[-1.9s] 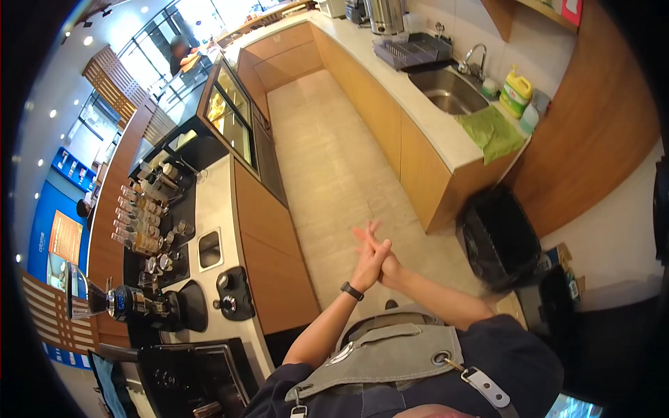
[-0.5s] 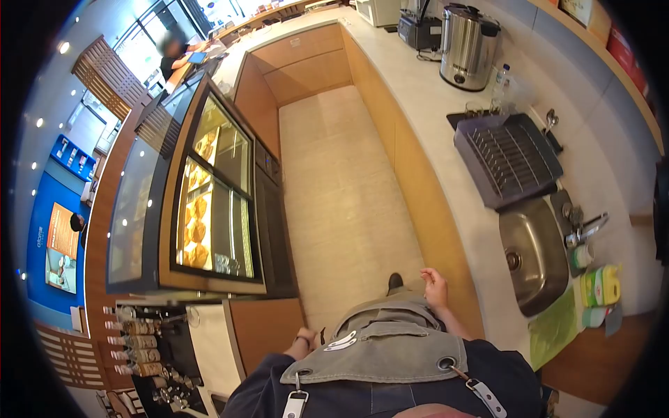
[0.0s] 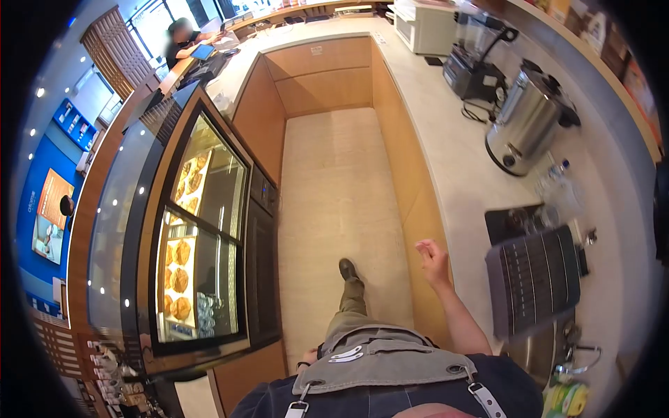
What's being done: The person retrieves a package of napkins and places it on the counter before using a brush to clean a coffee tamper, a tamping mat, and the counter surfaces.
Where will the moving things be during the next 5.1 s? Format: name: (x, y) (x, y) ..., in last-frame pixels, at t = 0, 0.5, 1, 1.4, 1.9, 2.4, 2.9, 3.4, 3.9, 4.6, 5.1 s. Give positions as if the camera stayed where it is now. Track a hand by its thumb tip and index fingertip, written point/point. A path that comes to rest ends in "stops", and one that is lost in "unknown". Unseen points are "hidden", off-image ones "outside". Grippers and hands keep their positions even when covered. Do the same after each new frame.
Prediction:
white plastic-wrapped napkin package: hidden (394, 15) (394, 15) (394, 15) (394, 15) (394, 15) (398, 15) outside (373, 19) (366, 92) (324, 220)
left hand: (325, 346)/(324, 346) (307, 195)/(307, 197) (316, 157)/(316, 161) (315, 124)/(316, 129) (357, 31)/(358, 28) (361, 29)/(361, 28) (353, 19)/(354, 21) (363, 21)/(368, 26) (387, 50)/(388, 57) (384, 131)/(382, 139) (390, 229)/(391, 236)
right hand: (419, 243)/(418, 246) (408, 124)/(405, 133) (396, 67)/(397, 68) (370, 49)/(371, 50) (370, 29)/(371, 31) (396, 18)/(399, 24) (403, 20)/(405, 24) (383, 4)/(384, 6) (372, 30)/(372, 32) (344, 88)/(347, 108) (302, 194)/(301, 218)

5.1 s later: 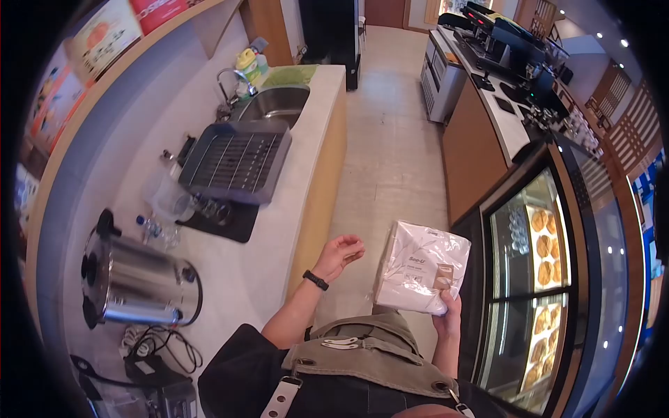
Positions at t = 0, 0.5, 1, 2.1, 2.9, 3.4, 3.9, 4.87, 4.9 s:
white plastic-wrapped napkin package: (422, 268) (430, 116) (418, 77) (415, 34) (447, 29) (452, 36) stops
left hand: (358, 245)/(359, 240) (373, 143)/(370, 145) (385, 62)/(382, 61) (383, 27)/(385, 30) (421, 16)/(422, 18) (448, 20)/(449, 21) (450, 20)/(450, 21) (441, 20)/(443, 22) (441, 20)/(442, 22)
right hand: (444, 292)/(443, 276) (449, 118)/(445, 119) (428, 74)/(428, 79) (419, 29)/(420, 34) (447, 26)/(450, 31) (448, 21)/(448, 22) (448, 19)/(449, 20) (439, 19)/(442, 21) (439, 19)/(441, 21)

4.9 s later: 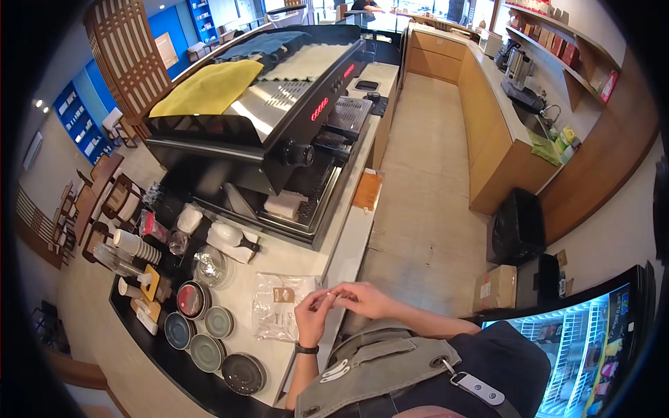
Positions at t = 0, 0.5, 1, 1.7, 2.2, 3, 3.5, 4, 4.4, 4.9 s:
left hand: (332, 298)/(329, 292) (316, 305)/(316, 300) (311, 307)/(310, 301) (316, 302)/(319, 294) (363, 286)/(374, 286) (494, 247)/(493, 252) (515, 210)/(513, 215) (508, 166)/(508, 174) (509, 144)/(511, 155) (504, 133)/(502, 135)
right hand: (339, 303)/(333, 294) (326, 306)/(320, 301) (321, 308)/(319, 303) (327, 303)/(323, 296) (377, 290)/(375, 285) (501, 250)/(505, 249) (520, 213)/(521, 209) (513, 167)/(516, 165) (505, 144)/(507, 141) (545, 152)/(542, 156)

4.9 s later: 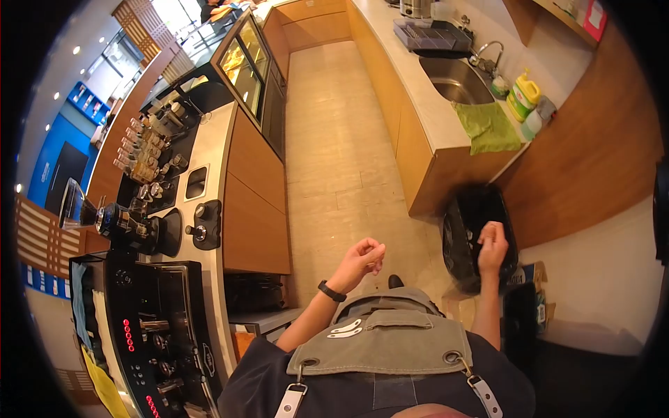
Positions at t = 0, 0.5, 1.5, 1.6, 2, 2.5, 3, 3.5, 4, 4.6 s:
left hand: (381, 247)/(379, 251) (388, 223)/(388, 227) (333, 294)/(339, 292) (319, 319)/(323, 312) outside outside outside outside (230, 391)/(237, 393) (282, 280)/(279, 274)
right hand: (490, 223)/(484, 230) (509, 211)/(509, 211) (419, 221)/(418, 220) (392, 247)/(391, 244) (338, 330)/(337, 325) (322, 346)/(320, 342) (282, 357)/(281, 356) (313, 366)/(315, 363) (345, 334)/(347, 332) (384, 285)/(385, 285)

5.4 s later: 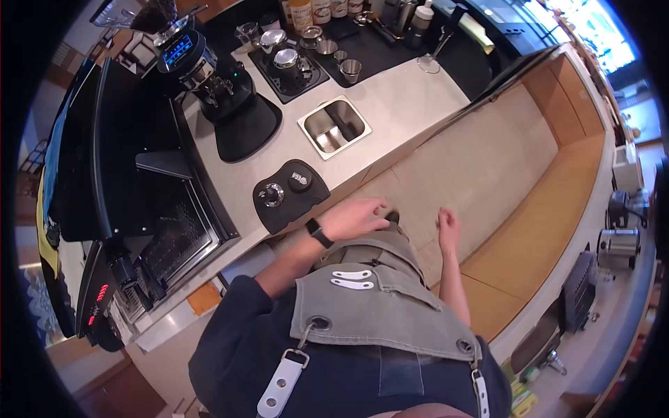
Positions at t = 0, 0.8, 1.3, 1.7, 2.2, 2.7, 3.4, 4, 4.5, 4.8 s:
black-handled cleaning brush: hidden hidden hidden outside (366, 112) (355, 163) (382, 105) (380, 246) (406, 327) (413, 347)
round black coffee distributor tamper: (300, 180) (300, 180) (300, 180) (300, 180) (300, 180) (300, 180) (309, 194) (369, 298) (388, 333) (394, 342)
left hand: (386, 225)/(383, 206) (383, 147)/(370, 145) (375, 149)/(360, 149) (374, 155)/(362, 153) (384, 122)/(366, 103) (361, 167)/(353, 158) (296, 190)/(308, 187) (361, 321)/(366, 294) (373, 347)/(391, 332) (380, 360)/(393, 343)
right hand: (440, 213)/(439, 210) (376, 26)/(379, 22) (369, 15)/(372, 10) outside (380, 110)/(364, 95) (372, 145)/(364, 145) (388, 101)/(370, 103) (382, 253)/(368, 258) (410, 330)/(401, 330) (418, 347)/(408, 350)

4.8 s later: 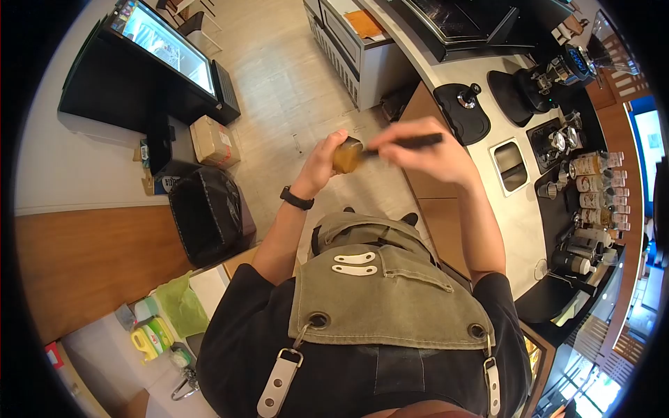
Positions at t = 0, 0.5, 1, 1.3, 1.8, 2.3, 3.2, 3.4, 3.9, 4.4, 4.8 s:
black-handled cleaning brush: (385, 148) (382, 142) (389, 127) (381, 172) (397, 147) (394, 148) (511, 238) (510, 276) (540, 293) (539, 218) (530, 199)
round black coffee distributor tamper: (348, 154) (325, 149) (339, 138) (344, 143) (344, 139) (353, 142) (473, 189) (511, 222) (534, 237) stops
left hand: (339, 128)/(349, 152) (306, 120)/(342, 145) (316, 116)/(348, 135) (318, 118)/(346, 134) (338, 127)/(353, 125) (362, 164)/(354, 113) (465, 206)/(490, 177) (505, 235)/(523, 214) (528, 245)/(541, 233) (532, 166)/(537, 179) (468, 100)/(470, 97)
right hand: (388, 152)/(377, 146) (385, 142)/(369, 139) (389, 134)/(380, 126) (378, 177)/(367, 167) (396, 144)/(388, 137) (390, 151)/(382, 139) (510, 237)/(507, 233) (513, 274)/(512, 269) (544, 296)/(542, 286) (544, 213)/(532, 205) (532, 193)/(528, 187)

